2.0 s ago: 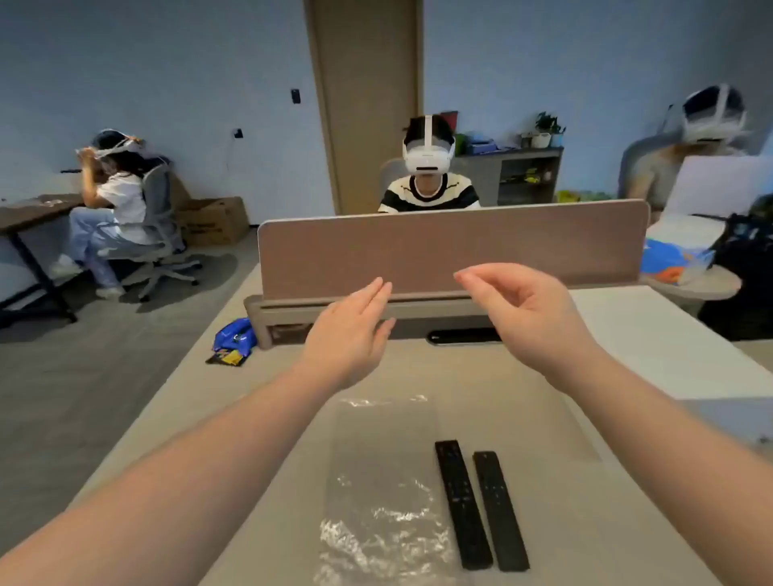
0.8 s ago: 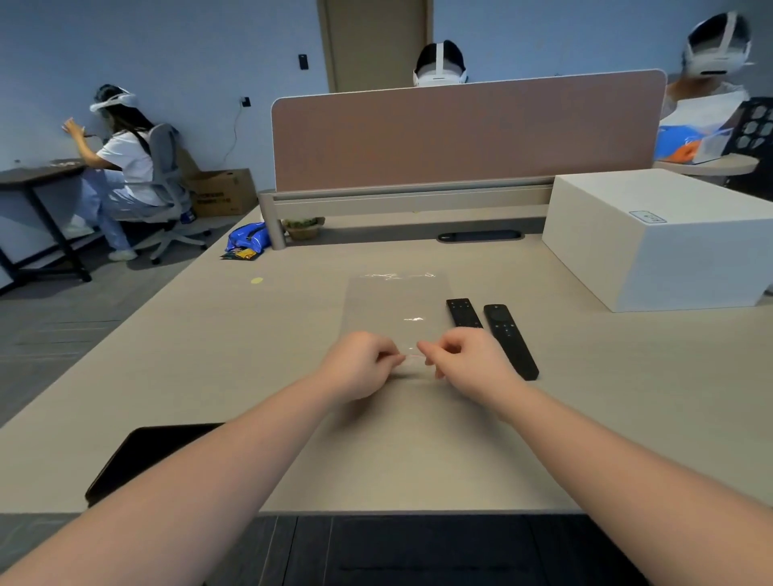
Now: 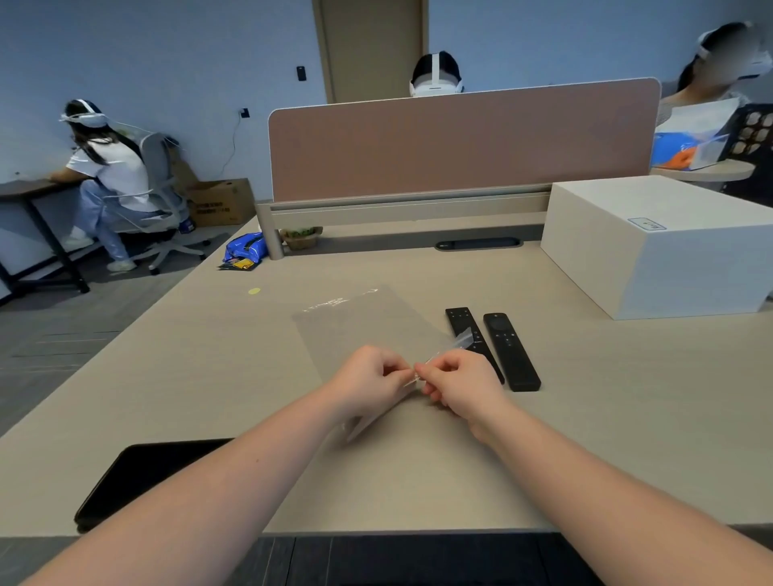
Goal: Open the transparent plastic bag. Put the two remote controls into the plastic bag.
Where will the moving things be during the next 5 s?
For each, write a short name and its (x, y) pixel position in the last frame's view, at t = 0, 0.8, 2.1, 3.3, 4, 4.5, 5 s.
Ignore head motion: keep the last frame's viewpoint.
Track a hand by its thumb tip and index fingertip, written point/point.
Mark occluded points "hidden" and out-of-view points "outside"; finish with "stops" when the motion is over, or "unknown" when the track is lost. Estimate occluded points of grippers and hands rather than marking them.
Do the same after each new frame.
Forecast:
transparent plastic zip bag: (374, 344) (379, 346) (408, 329) (408, 322) (408, 328) (410, 327) (414, 328)
long black remote control: (471, 338) (471, 338) (471, 340) (454, 356) (399, 342) (390, 324) (383, 313)
shorter black remote control: (511, 350) (511, 350) (511, 350) (511, 350) (511, 350) (511, 350) (508, 331)
left hand: (409, 370)/(410, 382) (368, 330)/(367, 339) (383, 341)/(395, 335) (380, 345)/(395, 328) (379, 361)/(394, 349) (370, 361)/(386, 348) (379, 361)/(395, 348)
right hand: (416, 366)/(422, 380) (442, 375)/(443, 380) (479, 359)/(487, 355) (464, 366)/(469, 376) (417, 373)/(415, 368) (420, 358)/(410, 358) (506, 355)/(498, 327)

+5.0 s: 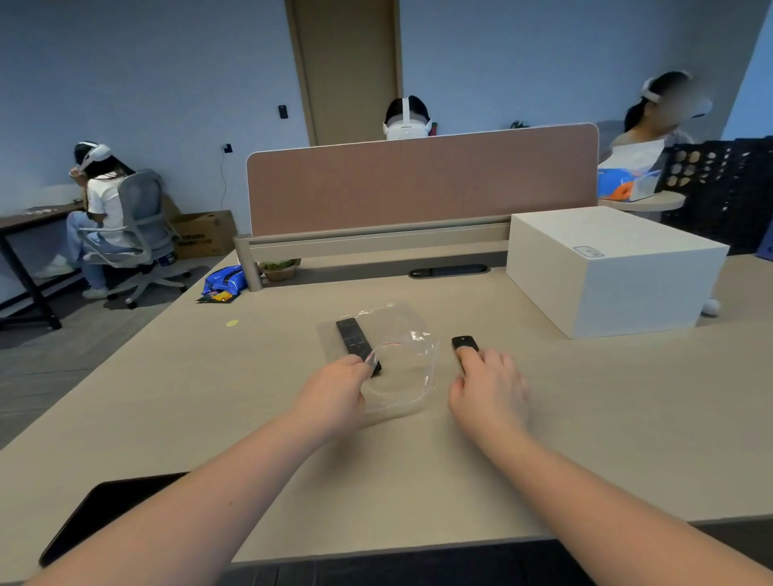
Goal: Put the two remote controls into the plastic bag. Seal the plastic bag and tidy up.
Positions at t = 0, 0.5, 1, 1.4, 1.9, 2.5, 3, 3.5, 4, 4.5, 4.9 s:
shorter black remote control: (469, 354) (472, 351) (434, 391) (393, 356) (390, 358) (379, 343) stops
left hand: (348, 387)/(364, 374) (360, 388)/(382, 352) (400, 400)/(384, 345) (363, 377)/(387, 327) (364, 385)/(386, 335) (355, 398)/(380, 348) (368, 407)/(367, 401) (329, 399)/(340, 397) (348, 381)/(343, 393) (342, 383)/(341, 394) (340, 384)/(341, 393)
right hand: (466, 376)/(459, 350) (495, 367)/(491, 352) (464, 395)/(456, 390) (413, 370)/(412, 363) (394, 379)/(408, 378) (403, 382)/(394, 376) (461, 374)/(432, 348) (470, 360)/(455, 360) (383, 408)/(383, 397) (364, 402)/(370, 403) (362, 385)/(374, 396)

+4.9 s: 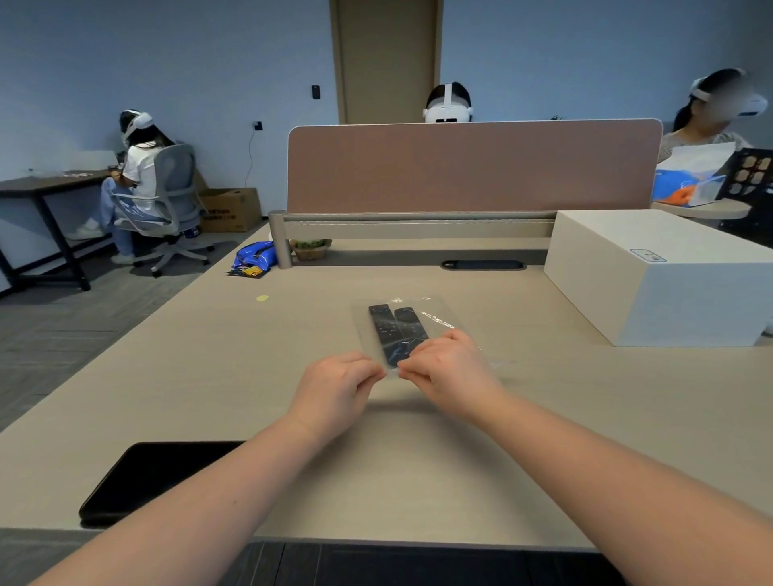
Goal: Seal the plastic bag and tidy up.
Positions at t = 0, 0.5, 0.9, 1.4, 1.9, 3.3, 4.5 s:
transparent plastic zip bag: (413, 337) (413, 337) (414, 338) (416, 337) (422, 336) (454, 338) (528, 311)
long black remote control: (388, 333) (388, 333) (388, 333) (388, 333) (388, 333) (428, 319) (517, 288)
shorter black remote control: (412, 330) (412, 330) (412, 330) (412, 330) (412, 330) (451, 325) (534, 296)
left hand: (380, 368)/(379, 378) (376, 371)/(378, 381) (372, 367)/(373, 378) (376, 367)/(375, 378) (380, 368)/(377, 379) (436, 350)/(420, 322) (507, 323)/(490, 311)
right hand: (401, 372)/(412, 384) (403, 383)/(401, 389) (439, 383)/(428, 386) (516, 397)/(490, 389) (528, 377)/(504, 363) (507, 349)/(507, 331) (589, 325)/(582, 318)

